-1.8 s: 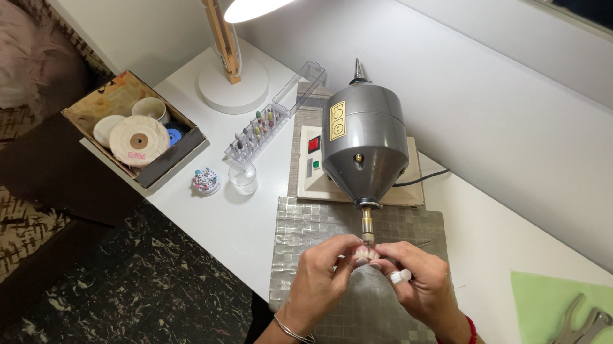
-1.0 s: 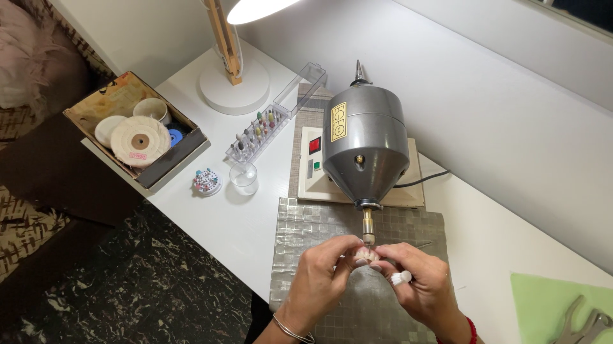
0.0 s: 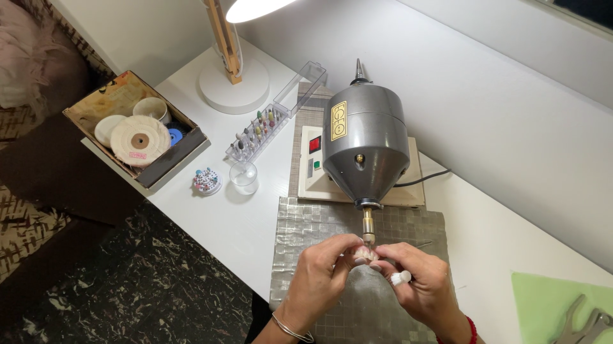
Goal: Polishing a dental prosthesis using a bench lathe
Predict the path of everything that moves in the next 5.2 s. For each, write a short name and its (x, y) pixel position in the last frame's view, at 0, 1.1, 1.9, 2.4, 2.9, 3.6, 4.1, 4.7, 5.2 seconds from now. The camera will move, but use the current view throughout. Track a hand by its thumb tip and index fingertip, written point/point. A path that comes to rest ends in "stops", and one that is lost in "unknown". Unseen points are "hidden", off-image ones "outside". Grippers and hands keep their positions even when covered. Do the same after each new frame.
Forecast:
left hand: (356, 252)/(361, 247) (357, 252)/(363, 245) (356, 252)/(364, 245) (364, 259)/(370, 249) (368, 258)/(370, 249) (366, 257)/(369, 250) (370, 259)/(370, 255) (366, 257)/(370, 251) (366, 255)/(369, 247)

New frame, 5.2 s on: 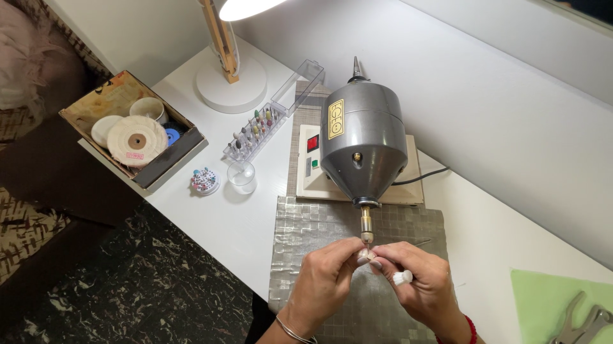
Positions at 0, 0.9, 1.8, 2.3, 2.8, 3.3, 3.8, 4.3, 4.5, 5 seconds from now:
left hand: (364, 254)/(367, 246) (358, 252)/(365, 246) (356, 253)/(364, 246) (360, 252)/(364, 246) (360, 254)/(364, 247) (356, 258)/(361, 253) (351, 257)/(367, 251) (351, 256)/(365, 249) (357, 256)/(365, 254) (351, 253)/(364, 249)
right hand: (374, 262)/(374, 255) (375, 260)/(374, 250) (374, 259)/(375, 251) (375, 260)/(375, 252) (373, 261)/(376, 255) (380, 263)/(373, 259) (376, 257)/(371, 263) (370, 254)/(380, 218) stops

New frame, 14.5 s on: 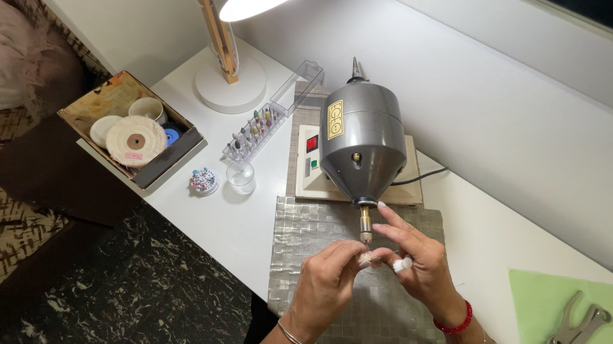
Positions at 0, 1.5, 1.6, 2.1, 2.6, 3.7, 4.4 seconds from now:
right hand: (373, 251)/(376, 230) (375, 250)/(376, 229) (374, 250)/(376, 230) (377, 249)/(377, 229) (379, 248)/(377, 229) (377, 249)/(377, 231) (389, 248)/(376, 231)

